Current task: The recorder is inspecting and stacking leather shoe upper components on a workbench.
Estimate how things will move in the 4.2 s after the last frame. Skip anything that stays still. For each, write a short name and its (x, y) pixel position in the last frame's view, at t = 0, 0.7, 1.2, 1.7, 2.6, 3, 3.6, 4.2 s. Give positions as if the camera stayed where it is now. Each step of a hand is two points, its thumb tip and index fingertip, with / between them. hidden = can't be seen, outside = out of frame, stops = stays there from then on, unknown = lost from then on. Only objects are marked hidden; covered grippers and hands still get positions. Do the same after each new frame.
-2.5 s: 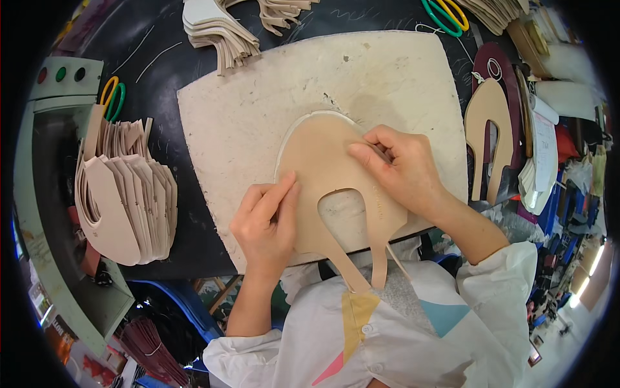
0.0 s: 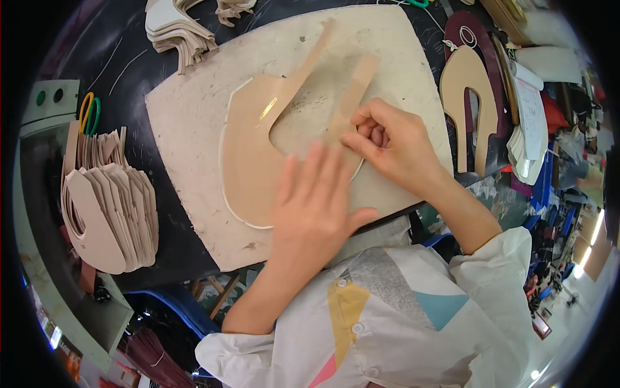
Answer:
beige shoe upper with tan lining: (250, 160) (85, 237) (88, 232) stops
beige shoe upper with white reinforcement: (163, 12) (163, 12) (163, 12) hidden (306, 229) (306, 229) (306, 229) (291, 85)
tan U-shaped lining with gold logo: (465, 71) (465, 71) (465, 71) (465, 78) (305, 152) (285, 144) (285, 133) (284, 128)
left hand: (366, 225)/(334, 161) (75, 272)/(69, 258) (155, 2)/(128, 5) unknown
right hand: (351, 140)/(364, 130) (377, 117)/(380, 120) (380, 121)/(384, 122) (480, 97)/(487, 88) (509, 106)/(469, 68) (323, 126)/(322, 138) (315, 121)/(328, 120) (309, 113)/(326, 110)

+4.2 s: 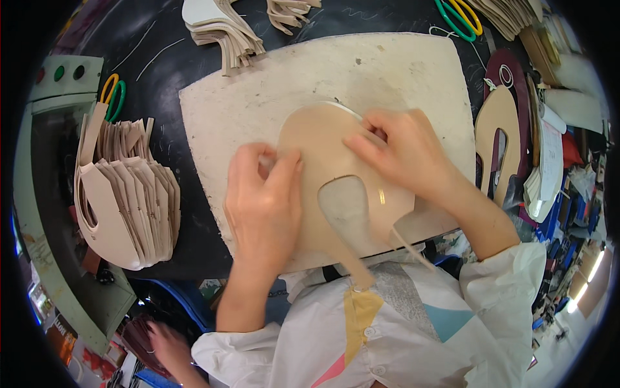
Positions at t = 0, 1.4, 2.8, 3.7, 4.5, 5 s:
beige shoe upper with white reinforcement: (339, 108) (279, 173) (100, 231) stops
tan U-shaped lining with gold logo: (326, 150) (297, 153) hidden hidden hidden hidden
beige shoe upper with white reinforcement: (200, 10) (200, 10) (200, 10) hidden (332, 103) (332, 103)
tan U-shaped lining with gold logo: (497, 110) (497, 110) (497, 110) (496, 113) (366, 192) (326, 153)
left hand: (291, 171)/(298, 147) (352, 221)/(340, 179) (99, 246)/(82, 248) unknown
right hand: (353, 138)/(367, 136) (412, 151)/(423, 140) (406, 145)/(411, 149) (506, 134)/(516, 125) (528, 218)/(506, 199) (358, 144)/(369, 144)

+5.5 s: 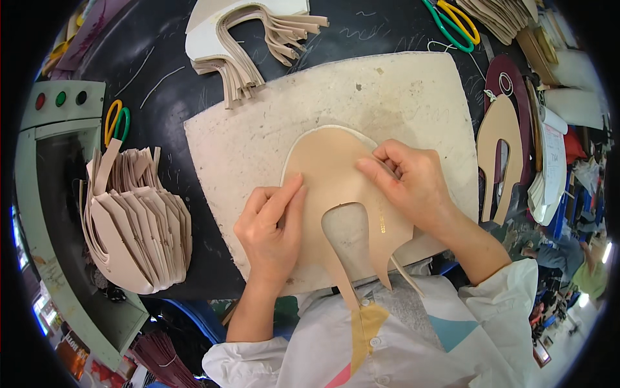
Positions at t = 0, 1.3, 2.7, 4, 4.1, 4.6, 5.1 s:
beige shoe upper with white reinforcement: (334, 128) (347, 123) (342, 224) (113, 257) stops
tan U-shaped lining with gold logo: (334, 177) (357, 158) (291, 205) hidden hidden hidden hidden
beige shoe upper with white reinforcement: (215, 15) (215, 15) (215, 15) outside outside (362, 188) (433, 268)
tan U-shaped lining with gold logo: (500, 120) (500, 120) (500, 120) (497, 119) (495, 119) (557, 142) (351, 177)
left hand: (298, 193)/(297, 177) (327, 197)/(355, 168) (321, 240)/(300, 207) (175, 7)/(158, 4) (130, 7)/(114, 7) (317, 209)/(267, 182) (310, 205)/(304, 185)
right hand: (363, 166)/(378, 166) (406, 165)/(407, 159) (402, 161)/(406, 162) (507, 141)/(517, 131) (507, 140)/(516, 130) (569, 162)/(578, 149) (382, 162)/(384, 158)

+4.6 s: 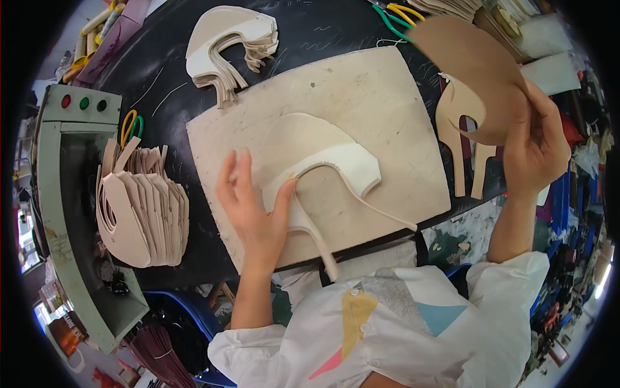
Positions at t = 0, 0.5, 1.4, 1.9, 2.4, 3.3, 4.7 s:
beige shoe upper with white reinforcement: (310, 150) (394, 229) (394, 229) (299, 112) (296, 113) (250, 177) (118, 217)
tan U-shaped lining with gold logo: (470, 68) (312, 153) (309, 158) (315, 146) (307, 146) (277, 164) hidden
beige shoe upper with white reinforcement: (225, 23) (225, 23) (225, 23) (225, 23) (225, 23) (225, 23) (215, 33)
left hand: (282, 178)/(240, 152) (278, 176)/(273, 160) (281, 178)/(278, 163) (294, 175)/(305, 144) (315, 185)/(343, 153) (354, 236)/(325, 182) (204, 51)/(179, 52)
right hand: (511, 95)/(516, 78) (332, 135)/(337, 134) (331, 141)/(343, 141) (357, 161)/(359, 157) (366, 173)/(372, 167) (356, 165)/(370, 162) (466, 113)/(473, 108)

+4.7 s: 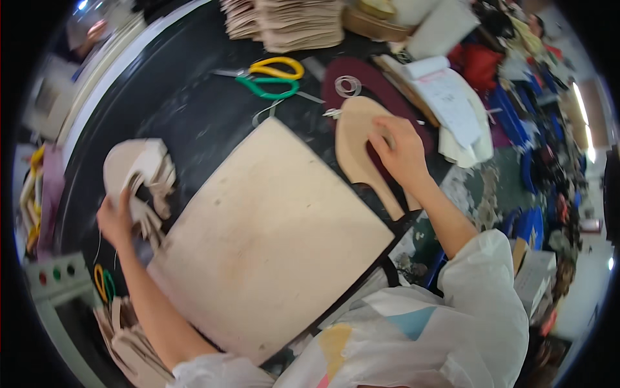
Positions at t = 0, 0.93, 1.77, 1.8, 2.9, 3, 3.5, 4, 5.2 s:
beige shoe upper with white reinforcement: (126, 163) (235, 223) (235, 223) (235, 223) (225, 218) (222, 220) (214, 284) (216, 300) (139, 370)
tan U-shaped lining with gold logo: (358, 124) (283, 204) (237, 261) (237, 261) (239, 250) (234, 250) (227, 280) (227, 282) hidden
left hand: (123, 192)/(105, 198) (215, 323)/(161, 328) (228, 289)/(219, 280) (227, 288)/(218, 280) (241, 285)/(246, 251) (251, 283)/(260, 250) (258, 306)/(238, 287) (322, 310)/(273, 278) (116, 209)/(98, 213)
right hand: (367, 139)/(372, 129) (349, 215)/(331, 194) (247, 242)/(255, 233) (246, 242)/(255, 233) (294, 252)/(294, 246) (294, 254)/(293, 248) (301, 201)/(311, 193) (293, 252)/(295, 241) (319, 203)/(316, 197)

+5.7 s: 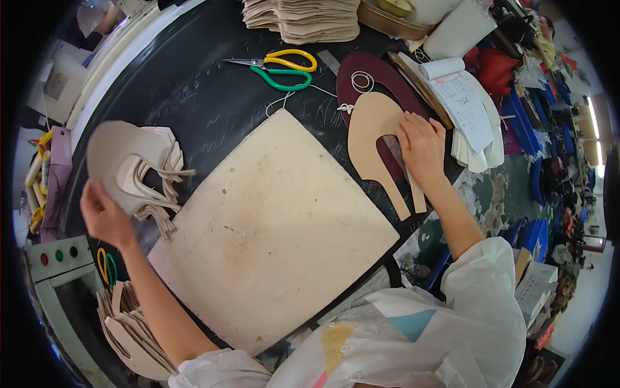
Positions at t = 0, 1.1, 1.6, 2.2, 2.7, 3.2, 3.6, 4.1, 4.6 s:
beige shoe upper with white reinforcement: (109, 155) (230, 215) (230, 215) (234, 213) (212, 230) (218, 284) (224, 291) (175, 307) (135, 367)
tan U-shaped lining with gold logo: (373, 119) (248, 255) (247, 250) (250, 240) (245, 239) (228, 271) (235, 278) (184, 323) hidden
left hand: (96, 184)/(89, 185) (238, 279)/(230, 269) (236, 271)/(230, 264) (251, 268)/(250, 242) (238, 275)/(239, 243) (310, 306)/(270, 272) (339, 304)/(295, 262) (169, 352)/(156, 343) (109, 310)/(93, 309)
right hand: (400, 131)/(404, 116) (264, 238)/(270, 230) (261, 232)/(273, 223) (305, 241)/(305, 235) (301, 209)/(299, 196) (291, 259)/(300, 249) (298, 244)/(305, 239) (320, 216)/(325, 217) (313, 226)/(320, 228)

